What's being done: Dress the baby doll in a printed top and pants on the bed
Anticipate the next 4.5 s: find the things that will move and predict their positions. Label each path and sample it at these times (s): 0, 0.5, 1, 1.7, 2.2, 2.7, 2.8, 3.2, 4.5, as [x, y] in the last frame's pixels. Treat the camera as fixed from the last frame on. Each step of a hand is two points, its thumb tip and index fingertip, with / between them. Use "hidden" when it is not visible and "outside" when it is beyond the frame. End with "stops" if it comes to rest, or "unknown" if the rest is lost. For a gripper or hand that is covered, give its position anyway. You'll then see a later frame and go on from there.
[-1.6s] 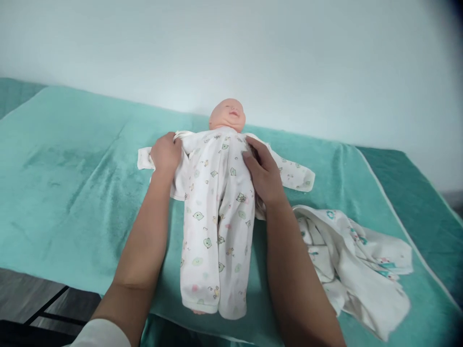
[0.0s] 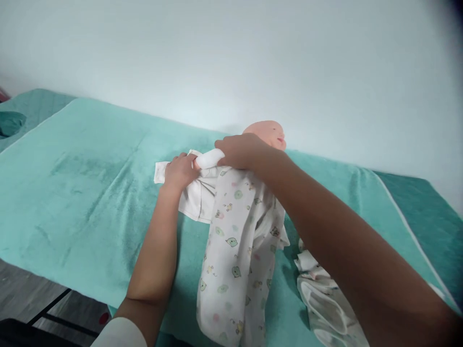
baby doll: [247, 188] [250, 187] [238, 188] [245, 190] [230, 172] [219, 168] [217, 163] [216, 163] [230, 179]
white baby top with green diamond print: [197, 196] [199, 194] [196, 200] [282, 210] [277, 209] [275, 208] [276, 205] [278, 200] [293, 217]
left hand: [196, 172]/[198, 163] [195, 166]/[189, 161] [200, 163]/[202, 159] [279, 180]/[278, 178] [271, 177]/[270, 172] [261, 166]/[269, 166] [258, 161]/[268, 160] [265, 161]/[275, 154] [254, 160]/[242, 163]
right hand: [221, 164]/[223, 159] [222, 160]/[227, 155] [223, 153]/[221, 150] [290, 183]/[284, 164] [293, 180]/[290, 164] [302, 182]/[298, 166] [309, 182]/[307, 168] [316, 178]/[318, 167] unknown

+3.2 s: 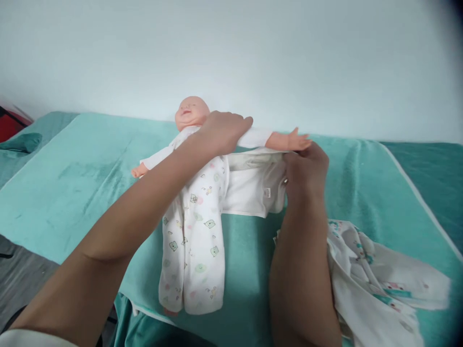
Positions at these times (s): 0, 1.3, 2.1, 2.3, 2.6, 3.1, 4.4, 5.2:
baby doll: [191, 154] [202, 168] stops
white baby top with green diamond print: [252, 183] [255, 197] stops
white baby pants with green diamond print: [194, 224] [195, 231] [198, 232] [199, 232] [202, 233] [200, 236] [199, 243] [200, 255]
left hand: [233, 145]/[243, 137] [210, 144]/[207, 150] [208, 153]/[201, 158] [185, 163]/[180, 177] [178, 184]/[169, 191] [173, 198]/[164, 201] [179, 240]/[172, 224] [188, 312]/[184, 255]

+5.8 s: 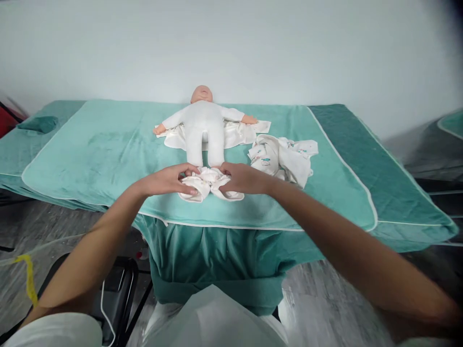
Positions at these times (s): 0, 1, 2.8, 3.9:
baby doll: [203, 121] hidden [138, 111] [136, 117]
white baby top with green diamond print: [233, 132] [233, 132] [233, 132] [205, 146]
white baby pants with green diamond print: [210, 183] [186, 158] [175, 169] [174, 186]
right hand: [218, 189]/[222, 179] [229, 73]/[266, 57] unknown

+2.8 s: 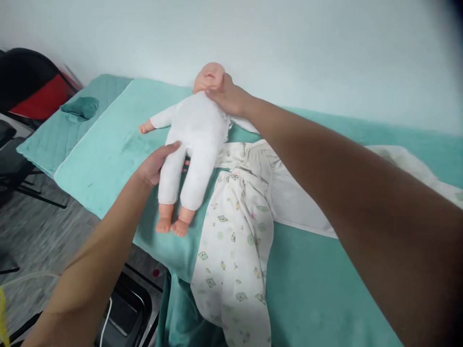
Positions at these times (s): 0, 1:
baby doll: [197, 130] [195, 160]
white baby top with green diamond print: [279, 183] [306, 228]
white baby pants with green diamond print: [235, 246] [227, 276]
left hand: [183, 142]/[190, 150] [244, 246]/[257, 237]

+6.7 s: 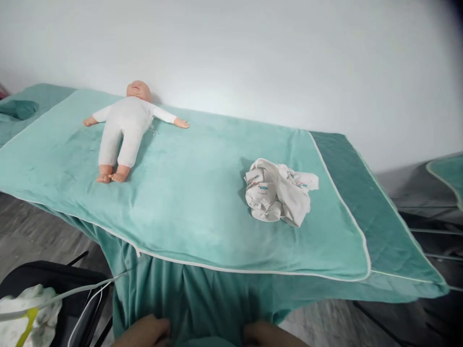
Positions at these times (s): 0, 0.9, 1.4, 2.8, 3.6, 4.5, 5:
white baby top with teal print: [287, 191] [303, 170] [404, 147] [175, 175] [189, 200] [192, 197] [208, 163]
white baby pants with teal print: [260, 193] [271, 191] [288, 161] hidden [301, 208] stops
dark teal bed skirt: [199, 304] [195, 288] stops
left hand: [167, 340]/outside [273, 208]/[271, 204] [257, 212]/[260, 200] [173, 156]/[170, 163] [197, 174]/[191, 182] [186, 136]/[171, 138] [150, 124]/[155, 119]

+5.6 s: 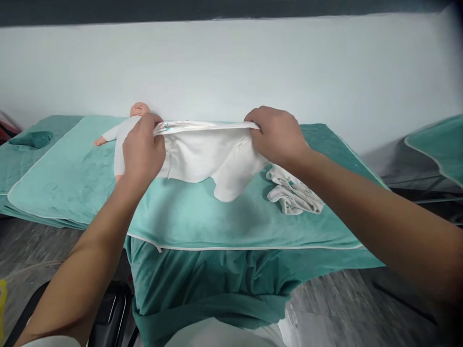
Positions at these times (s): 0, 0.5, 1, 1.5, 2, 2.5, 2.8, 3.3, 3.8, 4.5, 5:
white baby top with teal print: [211, 154] [224, 167] [210, 179] [209, 169] [209, 167] [207, 167] [208, 164] [208, 165] [210, 164] [212, 168] [212, 168]
left hand: [160, 136]/[164, 128] [175, 143]/[173, 149] [202, 165]/[199, 161] [198, 149]/[189, 142] [199, 148]/[191, 149] [196, 157]/[189, 154] [202, 173]/[199, 165] [197, 188]/[196, 189] [195, 187]/[193, 190] [195, 187]/[195, 186] [190, 187]/[193, 183]
right hand: [252, 128]/[241, 128] [272, 128]/[260, 129] [209, 164]/[215, 156] [215, 153]/[222, 140] [213, 148]/[221, 142] [212, 158]/[219, 149] [210, 175]/[215, 164] [231, 193]/[227, 189] [232, 187]/[230, 189] [278, 155]/[283, 145] [256, 159]/[254, 155]

